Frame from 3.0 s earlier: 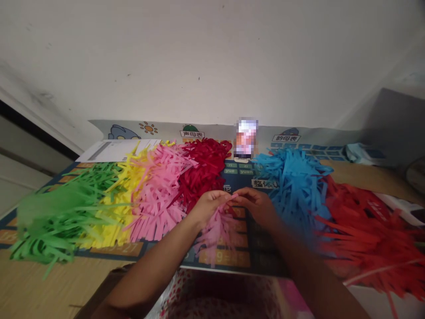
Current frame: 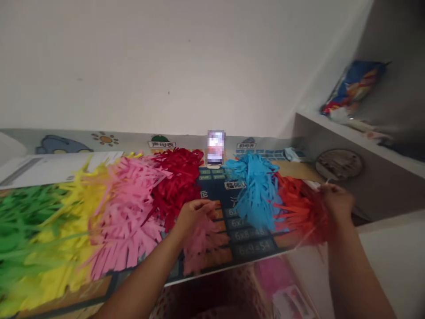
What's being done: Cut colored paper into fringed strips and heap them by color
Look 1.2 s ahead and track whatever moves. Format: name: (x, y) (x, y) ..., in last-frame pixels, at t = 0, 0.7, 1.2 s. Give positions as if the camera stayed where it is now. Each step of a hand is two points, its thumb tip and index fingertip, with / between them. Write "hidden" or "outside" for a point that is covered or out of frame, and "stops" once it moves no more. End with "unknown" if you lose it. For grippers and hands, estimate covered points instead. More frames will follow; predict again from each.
thin pale pink strip: (316, 220) (225, 216) (228, 242)
left hand: (216, 204)/(216, 205) (213, 201)/(209, 201) (217, 215)/(213, 203)
right hand: (322, 175)/(316, 184) (221, 206)/(217, 212) (217, 212)/(213, 209)

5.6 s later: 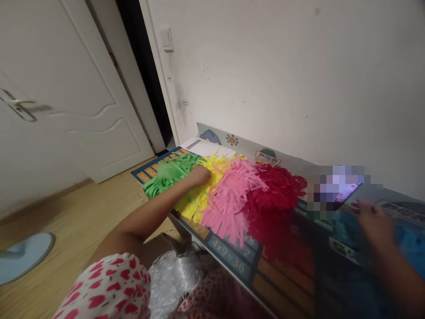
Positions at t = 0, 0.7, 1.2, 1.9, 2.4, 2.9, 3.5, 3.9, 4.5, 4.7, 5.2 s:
yellow fringed paper sheet: (203, 186) (203, 186) (203, 186) (203, 186) (203, 186) (203, 186) (206, 183) (206, 183) (208, 181) (207, 172) (205, 147)
left hand: (208, 178)/(209, 179) (218, 179)/(216, 178) (213, 174)/(211, 175) (219, 172)/(213, 170) (216, 172)/(213, 169) (212, 171)/(209, 170) (218, 169)/(213, 167) (214, 171)/(214, 168) (212, 173)/(208, 171) (204, 153)/(202, 154) (195, 118)/(192, 117)
right hand: (359, 200)/(350, 205) (297, 250)/(291, 242) (297, 251)/(291, 243) (294, 253)/(288, 247) (296, 252)/(289, 246) (294, 256)/(286, 249) (294, 255)/(286, 249) unknown

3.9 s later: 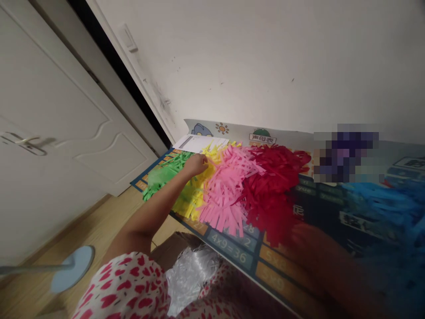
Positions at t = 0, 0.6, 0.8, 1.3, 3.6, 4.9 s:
yellow fringed paper sheet: (199, 180) (200, 178) (196, 169) (184, 145) (332, 261) (382, 304)
left hand: (207, 166)/(207, 162) (204, 168)/(201, 167) (191, 150)/(189, 151) (167, 117)/(165, 116) (311, 264)/(320, 270) (339, 274)/(349, 282)

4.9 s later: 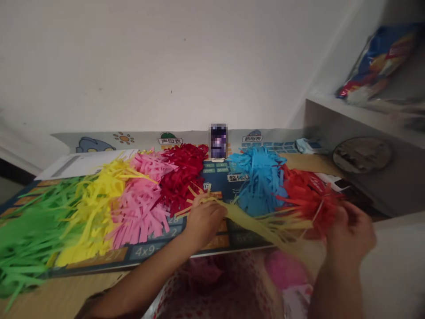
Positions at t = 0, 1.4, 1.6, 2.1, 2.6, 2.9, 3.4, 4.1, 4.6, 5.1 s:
yellow fringed paper sheet: (236, 214) (212, 223) (210, 217) (224, 215) (227, 218) (218, 216) (219, 213) (219, 213) (226, 210) (222, 209)
left hand: (222, 213)/(228, 214) (145, 244)/(142, 227) (220, 243)/(228, 221) (215, 230)/(225, 215) (227, 231)/(228, 225) (206, 229)/(214, 226) (209, 205)/(204, 212) (208, 206)/(204, 210) (214, 216)/(216, 216) (215, 213)/(215, 211)
right hand: (336, 205)/(336, 198) (226, 234)/(217, 233) (229, 232)/(221, 232) (216, 238)/(217, 233) (247, 240)/(249, 227) (237, 220)/(235, 224) (232, 206)/(234, 210) (232, 207)/(234, 211) (235, 214)/(234, 216) (228, 212)/(228, 205)

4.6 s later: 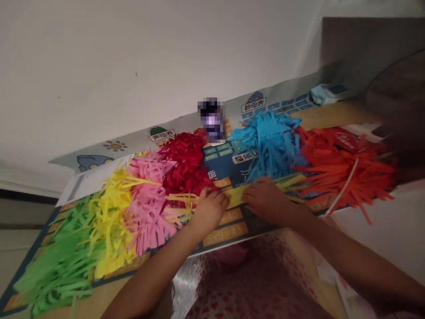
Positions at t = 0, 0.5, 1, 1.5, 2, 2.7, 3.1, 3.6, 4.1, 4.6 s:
yellow fringed paper sheet: (236, 197) (232, 197) (230, 194) stops
left hand: (225, 206)/(227, 205) (224, 203)/(224, 201) (218, 197)/(215, 205) (216, 193)/(213, 202) (217, 193)/(217, 193) (221, 198)/(222, 197) (218, 198)/(218, 200) (217, 194)/(215, 198) (216, 194)/(216, 194) (226, 199)/(225, 199)
right hand: (246, 200)/(246, 201) (239, 199)/(237, 191) (244, 188)/(249, 192) (243, 188)/(251, 191) (243, 187)/(249, 186) (232, 192)/(234, 190) (245, 189)/(248, 191) (245, 188)/(248, 189) (245, 187)/(247, 185) (241, 192)/(242, 195)

